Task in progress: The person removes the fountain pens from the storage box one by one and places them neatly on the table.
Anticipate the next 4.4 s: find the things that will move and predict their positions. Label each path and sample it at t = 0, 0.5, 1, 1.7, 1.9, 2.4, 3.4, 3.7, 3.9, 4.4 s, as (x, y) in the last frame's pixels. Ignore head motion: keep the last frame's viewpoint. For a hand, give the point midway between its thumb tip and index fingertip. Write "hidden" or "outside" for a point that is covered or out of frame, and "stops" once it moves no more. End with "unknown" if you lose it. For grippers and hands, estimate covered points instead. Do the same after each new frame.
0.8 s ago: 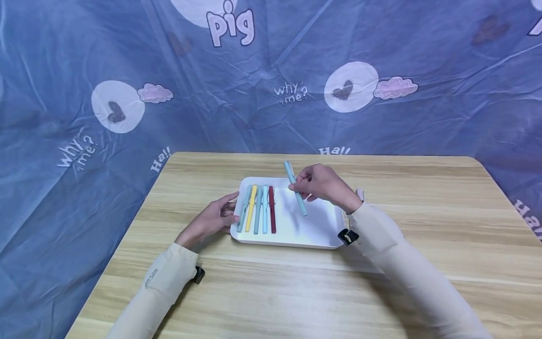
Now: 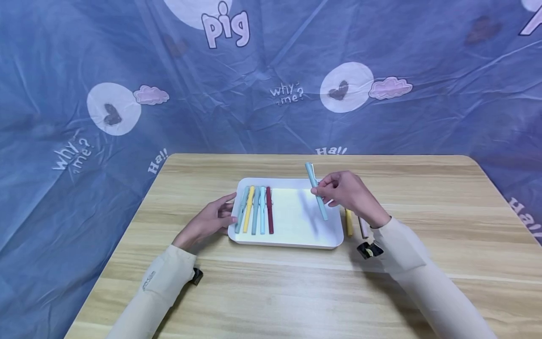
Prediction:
teal fountain pen: (317, 191) (338, 195) (359, 199) (372, 207) (373, 210) (370, 214) (368, 215) stops
right hand: (322, 192) (343, 195) (364, 199) (377, 209) (377, 213) (376, 217) (376, 218) (379, 215) (380, 210) (374, 193)

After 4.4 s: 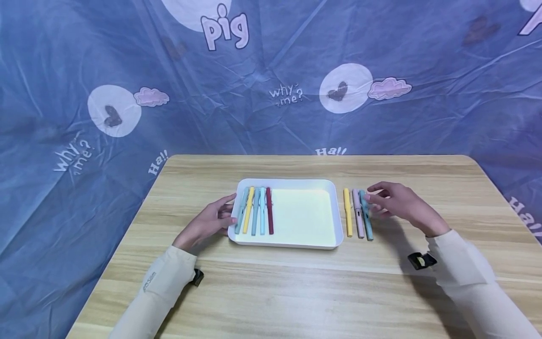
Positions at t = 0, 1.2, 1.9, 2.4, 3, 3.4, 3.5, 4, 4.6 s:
dark red fountain pen: (270, 211) (270, 211) (270, 211) (270, 211) (269, 211) (271, 210) (272, 210) (281, 209) (283, 205)
right hand: (374, 194) (303, 187) (277, 194) (275, 202) (273, 207) (274, 208) (275, 208) (282, 209) (286, 205)

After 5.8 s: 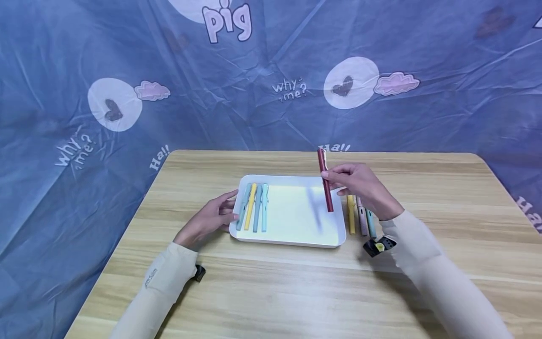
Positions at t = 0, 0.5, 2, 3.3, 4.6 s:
dark red fountain pen: (326, 180) (356, 187) (377, 214) stops
right hand: (329, 176) (361, 183) (384, 213) (387, 199) (345, 172)

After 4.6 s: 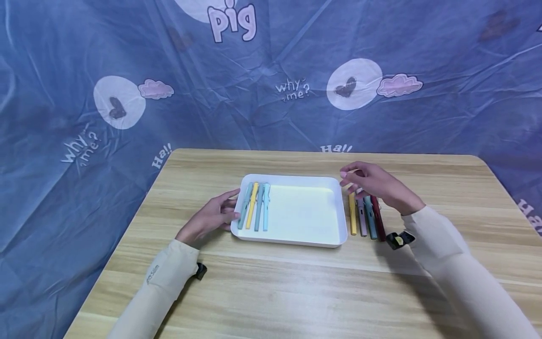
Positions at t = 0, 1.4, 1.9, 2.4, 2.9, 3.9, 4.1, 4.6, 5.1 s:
light blue fountain pen: (266, 207) (266, 207) (266, 207) (267, 206) (273, 205) (275, 205) (275, 205) (277, 197) (290, 189)
right hand: (347, 173) (278, 191) (273, 201) (270, 204) (276, 205) (278, 206) (278, 205) (280, 198) (293, 189)

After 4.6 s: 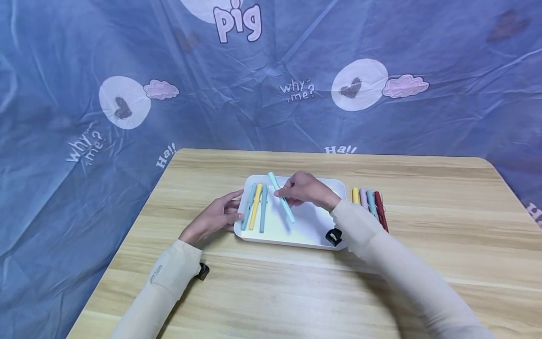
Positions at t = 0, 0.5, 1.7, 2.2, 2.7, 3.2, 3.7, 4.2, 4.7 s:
light blue fountain pen: (281, 198) (295, 189) (339, 192) (358, 195) (373, 198) (380, 202) (394, 210) (399, 216) (398, 217)
right hand: (284, 199) (297, 190) (342, 191) (361, 193) (376, 196) (385, 199) (399, 207) (404, 217) (402, 218)

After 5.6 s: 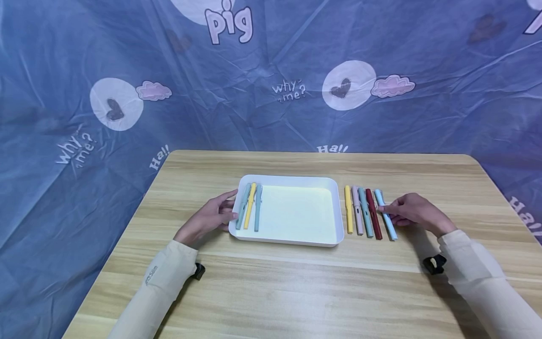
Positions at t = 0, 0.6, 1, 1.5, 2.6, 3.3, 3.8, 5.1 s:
right hand: (391, 215) (391, 216) (391, 216) (394, 210) (366, 175) (331, 174) (310, 181) (271, 196)

